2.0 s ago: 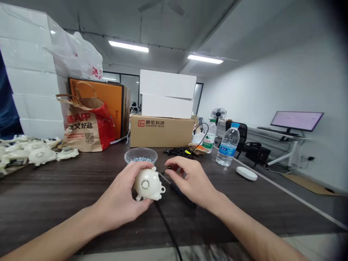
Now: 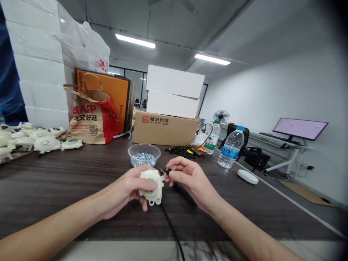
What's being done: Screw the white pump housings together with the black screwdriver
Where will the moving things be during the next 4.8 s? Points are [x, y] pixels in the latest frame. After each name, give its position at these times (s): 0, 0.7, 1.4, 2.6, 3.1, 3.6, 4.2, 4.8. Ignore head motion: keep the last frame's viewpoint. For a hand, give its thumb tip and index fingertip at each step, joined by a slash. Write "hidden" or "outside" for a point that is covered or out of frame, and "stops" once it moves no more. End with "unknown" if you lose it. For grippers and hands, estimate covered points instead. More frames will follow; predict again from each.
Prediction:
white pump housing: [151, 186] [148, 187] [145, 199] [155, 202] [154, 201] [144, 195] [147, 195] [148, 196]
small black fitting: [168, 172] [166, 176] [160, 187] [169, 206] [166, 206] [158, 182] stops
small silver screw: hidden hidden hidden hidden hidden [166, 180] [163, 192] [159, 192]
left hand: [161, 184]/[161, 180] [159, 182]/[158, 176] [159, 192]/[154, 187] [160, 219]/[157, 205] [160, 218]/[157, 204] [154, 188]/[152, 180] [157, 188]/[152, 183] [156, 192]/[152, 186]
right hand: [168, 172]/[167, 168] [163, 179]/[165, 173] [156, 191]/[162, 185] [137, 161]/[139, 158] [144, 148]/[142, 149] [170, 177]/[166, 179] [164, 191]/[164, 195] [161, 191]/[161, 195]

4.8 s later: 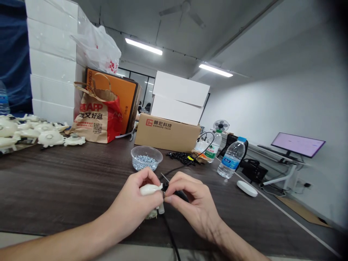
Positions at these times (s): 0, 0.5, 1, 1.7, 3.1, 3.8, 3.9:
white pump housing: [152, 199] [151, 199] [150, 201] [151, 209] [152, 226] stops
small black fitting: [165, 186] [166, 186] [169, 193] [169, 199] [170, 204] stops
small silver screw: [164, 196] [165, 196] [167, 201] [167, 207] [167, 212] stops
left hand: [160, 196]/[156, 189] [162, 197]/[159, 193] [163, 198]/[159, 198] [163, 207]/[158, 210] [170, 196]/[161, 209] [173, 202]/[167, 210] [173, 202]/[166, 211]
right hand: [165, 195]/[165, 199] [164, 199]/[166, 183] [164, 205]/[160, 192] [165, 210]/[159, 197] [164, 217]/[159, 208] [164, 219]/[159, 201] [164, 218]/[159, 202]

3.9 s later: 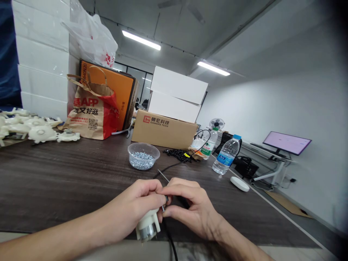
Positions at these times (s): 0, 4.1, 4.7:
white pump housing: [148, 220] hidden [130, 163]
small black fitting: [166, 200] hidden [133, 149]
small silver screw: [164, 209] hidden [138, 153]

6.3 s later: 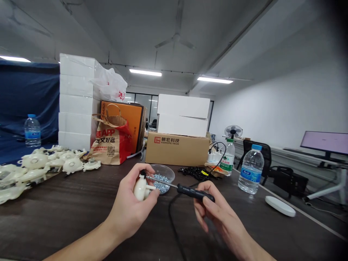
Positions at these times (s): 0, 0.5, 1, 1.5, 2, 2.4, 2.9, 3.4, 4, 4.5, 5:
white pump housing: [141, 188] [142, 193] [142, 196] [139, 192] [139, 192] [139, 191] [140, 194] [140, 193] [144, 194] [150, 207] [150, 207]
black screwdriver: [183, 189] [185, 190] [185, 192] [180, 192] [181, 191] [181, 191] [182, 191] [182, 193] [185, 195] [189, 215] [195, 217]
small black fitting: [142, 173] [145, 176] [144, 178] [141, 175] [141, 175] [141, 174] [142, 177] [142, 176] [147, 177] [155, 189] [156, 189]
small silver screw: [147, 177] [149, 180] [149, 183] [146, 179] [146, 180] [145, 178] [147, 181] [146, 180] [150, 181] [158, 193] [159, 194]
left hand: [159, 188]/[153, 176] [160, 191]/[155, 178] [158, 191]/[154, 178] [157, 187]/[152, 176] [158, 188]/[152, 176] [157, 186]/[151, 175] [158, 189]/[152, 177] [158, 188]/[153, 175] [161, 194]/[158, 178] [161, 210]/[165, 194] [161, 211]/[165, 197]
right hand: [203, 192]/[198, 198] [204, 187]/[202, 202] [204, 187]/[204, 207] [200, 192]/[197, 209] [200, 192]/[196, 204] [200, 190]/[199, 204] [200, 188]/[199, 208] [199, 192]/[197, 210] [194, 200]/[190, 198] [189, 216]/[191, 230] [192, 221]/[190, 221]

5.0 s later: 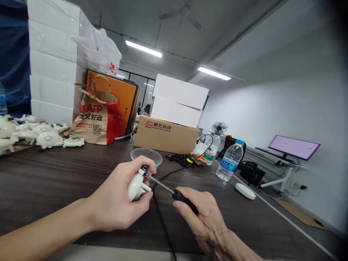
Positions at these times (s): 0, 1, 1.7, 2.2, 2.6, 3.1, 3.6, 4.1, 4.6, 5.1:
white pump housing: [136, 186] [138, 180] [138, 180] [139, 188] [138, 185] [139, 187] [142, 188] [141, 187] [141, 194] [136, 169]
black screwdriver: [178, 196] [179, 190] [179, 191] [181, 199] [181, 194] [179, 197] [181, 199] [183, 196] [184, 202] [182, 183]
small black fitting: [145, 169] [144, 165] [144, 165] [146, 171] [145, 168] [146, 170] [147, 172] [147, 170] [148, 176] [141, 158]
left hand: [147, 190]/[153, 177] [149, 186]/[153, 171] [149, 186]/[153, 169] [148, 194]/[153, 181] [149, 190]/[153, 175] [150, 191]/[154, 178] [149, 192]/[153, 180] [152, 194]/[155, 178] [151, 200]/[153, 188] [148, 177]/[150, 155]
right hand: [176, 200]/[173, 200] [176, 192]/[177, 193] [178, 194]/[176, 190] [183, 202]/[177, 197] [180, 200]/[174, 190] [176, 200]/[174, 208] [180, 201]/[176, 203] [181, 202]/[177, 190] [183, 208]/[177, 202] [178, 184]/[180, 187]

